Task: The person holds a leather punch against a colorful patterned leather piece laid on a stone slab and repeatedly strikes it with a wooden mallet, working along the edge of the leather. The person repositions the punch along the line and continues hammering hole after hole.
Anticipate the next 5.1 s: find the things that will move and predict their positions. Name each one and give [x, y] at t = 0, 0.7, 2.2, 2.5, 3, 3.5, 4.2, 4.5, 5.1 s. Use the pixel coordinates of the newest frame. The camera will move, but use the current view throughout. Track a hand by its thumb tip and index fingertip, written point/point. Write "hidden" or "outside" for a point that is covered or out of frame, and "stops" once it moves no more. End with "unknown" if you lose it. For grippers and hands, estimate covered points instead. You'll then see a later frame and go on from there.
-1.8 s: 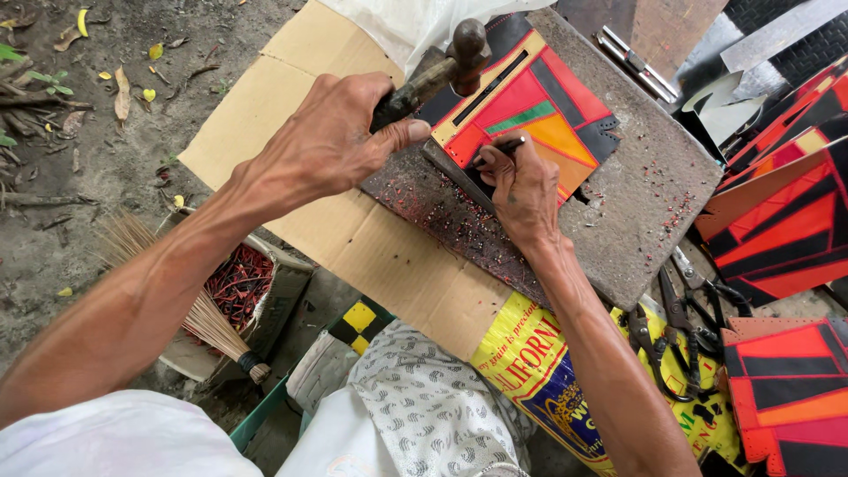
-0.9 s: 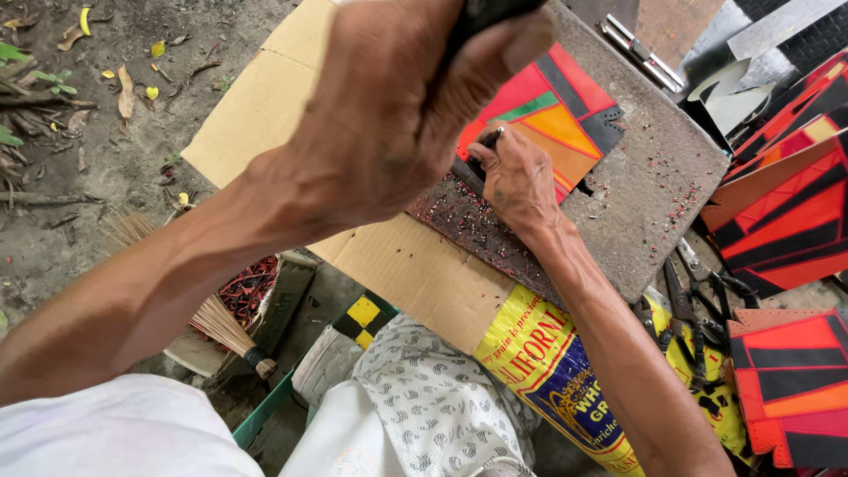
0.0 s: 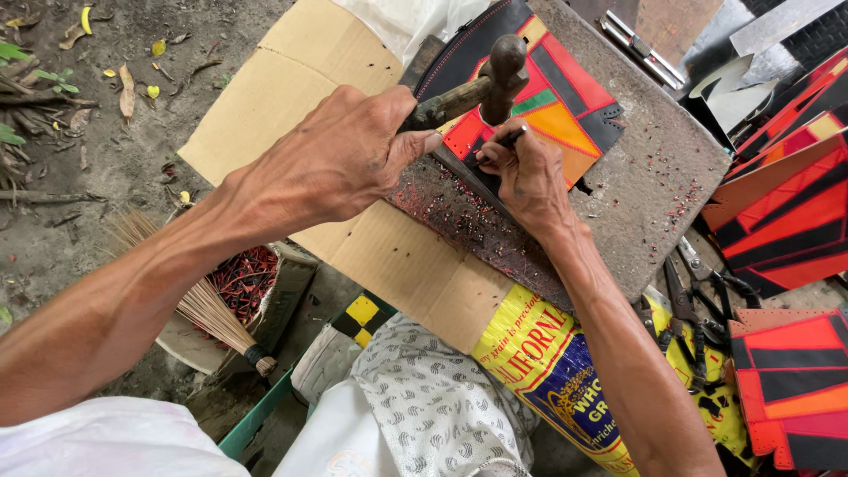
ball-peen hammer with wooden handle: [450, 103] [504, 84] [497, 89] [508, 82] [451, 117] [458, 155] [466, 118] [490, 137] [461, 129]
black metal leather punch: [505, 143] [493, 141] [502, 150] [503, 150] [503, 147] [520, 168] [510, 159] [506, 161] [501, 158]
left hand: [430, 140]/[388, 139] [473, 122]/[442, 114] [468, 136]/[433, 123] [490, 119]/[453, 101] [433, 155]/[395, 156] [439, 180]/[416, 173] [452, 153]/[414, 143] [475, 166]/[435, 150] [447, 165]/[408, 156]
right hand: [492, 140]/[492, 144] [479, 146]/[489, 148] [486, 156]/[493, 159] [488, 151]/[496, 158] [494, 155]/[499, 156] [514, 165]/[516, 168] [497, 161]/[507, 164] [489, 164]/[501, 162] [491, 163]/[500, 161]

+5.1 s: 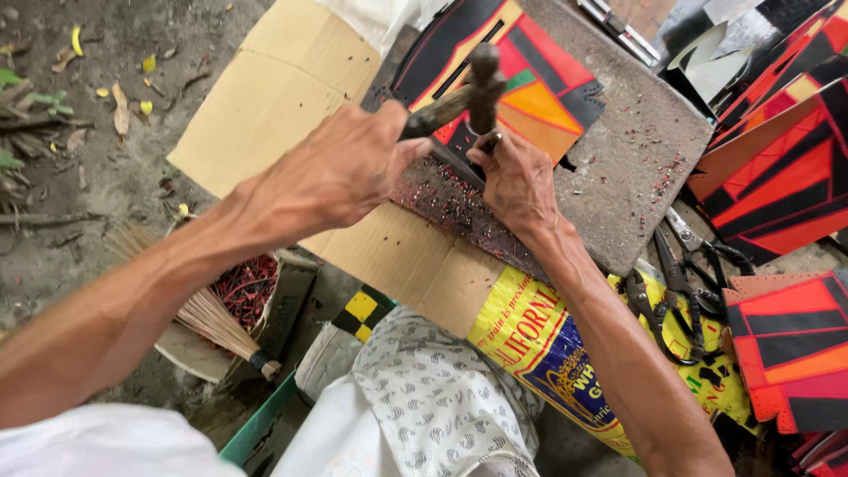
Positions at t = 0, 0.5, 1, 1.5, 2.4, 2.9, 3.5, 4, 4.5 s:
ball-peen hammer with wooden handle: [440, 113] [441, 147] [428, 108] [484, 115] [447, 163] [437, 126] [486, 142] [472, 126] [439, 144]
black metal leather punch: [486, 143] [509, 152] [508, 151] [500, 146] [525, 151] [516, 157] [502, 158] [498, 154] [514, 138]
left hand: [429, 149]/[390, 144] [430, 171]/[399, 165] [416, 139]/[373, 143] [480, 139]/[436, 130] [429, 187]/[401, 178] [426, 152]/[383, 163] [474, 164]/[437, 144] [455, 158]/[421, 148] [423, 168]/[392, 164]
right hand: [476, 149]/[485, 145] [501, 151]/[504, 156] [498, 149]/[501, 156] [485, 152]/[494, 156] [515, 145]/[517, 154] [505, 157]/[508, 160] [489, 160]/[503, 162] [486, 166]/[496, 160] [504, 126]/[509, 138]

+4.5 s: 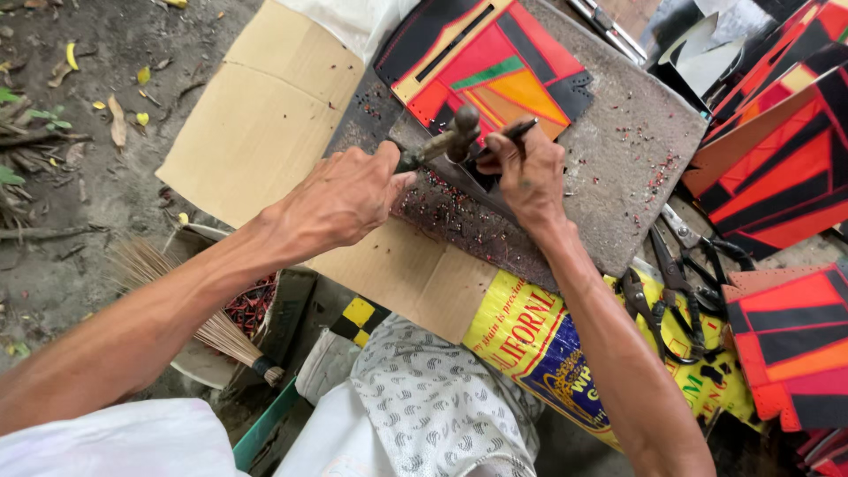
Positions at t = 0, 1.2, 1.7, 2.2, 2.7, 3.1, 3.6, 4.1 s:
ball-peen hammer with wooden handle: [427, 151] [426, 142] [470, 117] [476, 76] [427, 148] stops
black metal leather punch: [504, 140] [497, 153] [493, 149] [488, 151] [498, 148] [519, 155] [510, 159] [505, 160]
left hand: [411, 176]/[380, 172] [413, 165]/[378, 164] [455, 151]/[413, 140] [450, 130]/[412, 118] [411, 179]/[376, 179] [410, 180]/[380, 169] stops
right hand: [494, 129]/[499, 140] [487, 151]/[494, 157] [483, 153]/[492, 152] [475, 158]/[487, 157] [491, 154]/[497, 149] [509, 151]/[508, 156] [507, 156]/[506, 163] [502, 159]/[499, 166]

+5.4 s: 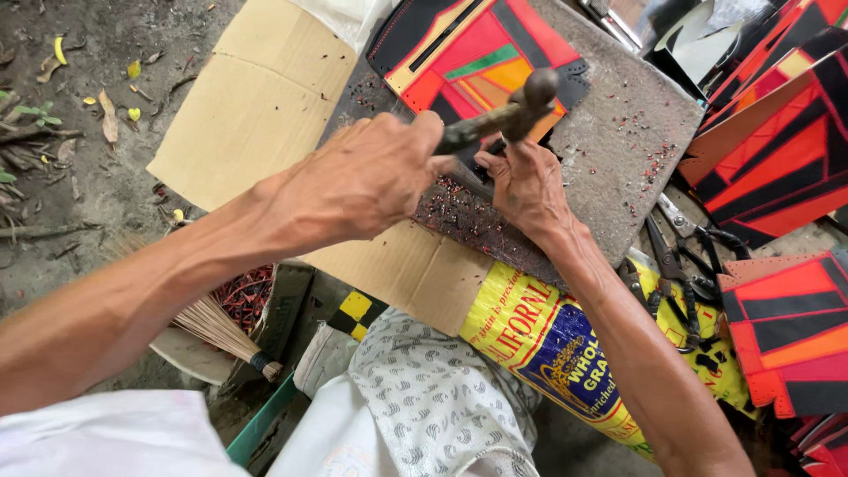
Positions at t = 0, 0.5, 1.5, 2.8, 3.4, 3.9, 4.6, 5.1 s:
ball-peen hammer with wooden handle: [477, 129] [407, 116] [436, 71] [458, 71] [467, 65] [468, 63] [361, 22] [392, 63]
black metal leather punch: [496, 150] [606, 71] [522, 132] [537, 125] [518, 134] [475, 135] [473, 130] [468, 130]
patchwork leather panel with green stripe and zipper slot: [482, 66] [482, 66] [482, 66] [530, 97] [531, 100] [539, 114] stops
left hand: [461, 162]/[428, 141] [419, 151]/[414, 156] [441, 103]/[431, 99] [454, 121]/[443, 89] [457, 109]/[448, 92] [454, 100]/[443, 80] [385, 58]/[340, 74] [396, 101]/[360, 105]
right hand: [485, 152]/[492, 152] [590, 42]/[597, 49] [517, 123]/[511, 138] [548, 108]/[530, 119] [517, 127]/[507, 131] [465, 135]/[468, 137] [461, 129]/[464, 133] [457, 128]/[462, 135]

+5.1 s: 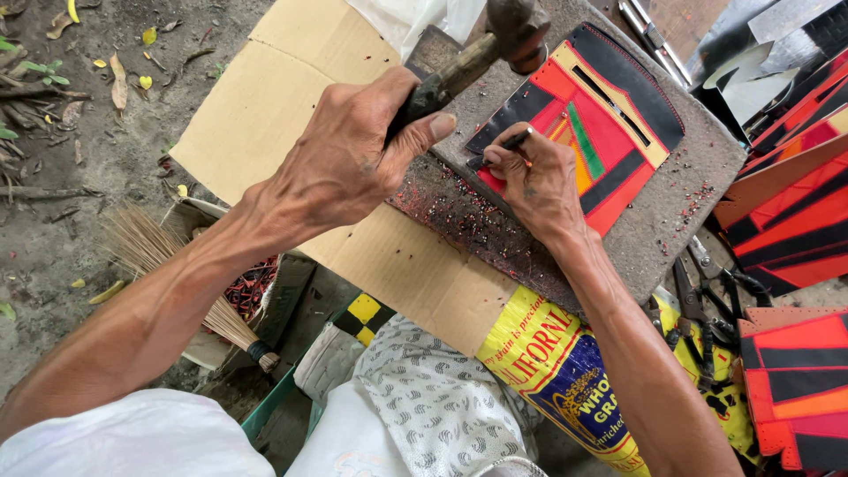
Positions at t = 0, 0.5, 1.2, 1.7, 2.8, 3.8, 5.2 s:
ball-peen hammer with wooden handle: [448, 80] [487, 109] [480, 119] [435, 157] [453, 142] [478, 142] [437, 131]
black metal leather punch: [504, 147] [495, 147] [491, 147] [524, 151] [505, 150] [497, 145] [522, 159]
left hand: [449, 119]/[407, 118] [473, 144]/[431, 134] [459, 158]/[416, 149] [417, 189]/[388, 176] [433, 168]/[396, 162] [478, 143]/[438, 132] [424, 164]/[376, 167]
right hand: [493, 144]/[497, 151] [484, 148]/[493, 152] [483, 147]/[491, 148] [516, 143]/[516, 151] [496, 155]/[500, 158] [480, 155]/[494, 151] [515, 156]/[512, 163]

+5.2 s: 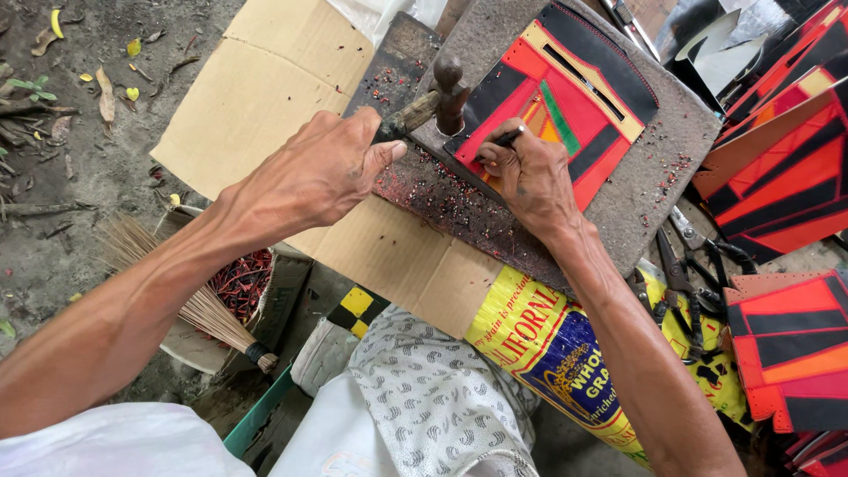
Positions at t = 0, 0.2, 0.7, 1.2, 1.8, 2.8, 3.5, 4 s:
ball-peen hammer with wooden handle: [412, 115] [422, 117] [474, 87] [438, 18] [427, 151] [431, 150] [464, 95] [499, 119]
black metal leather punch: [501, 142] [496, 143] [489, 138] [487, 137] [518, 136] [513, 154] [502, 150] [499, 147]
left hand: [401, 149]/[354, 154] [408, 149]/[364, 155] [451, 136]/[416, 125] [467, 80]/[448, 80] [413, 174]/[377, 169] [417, 177]/[387, 168] [446, 137]/[406, 137] [473, 149]/[436, 132]
right hand: [494, 139]/[492, 147] [489, 144]/[490, 150] [476, 150]/[487, 146] [474, 148]/[485, 149] [499, 127]/[508, 137] [499, 154]/[502, 157] [487, 154]/[496, 159] [485, 154]/[491, 153]

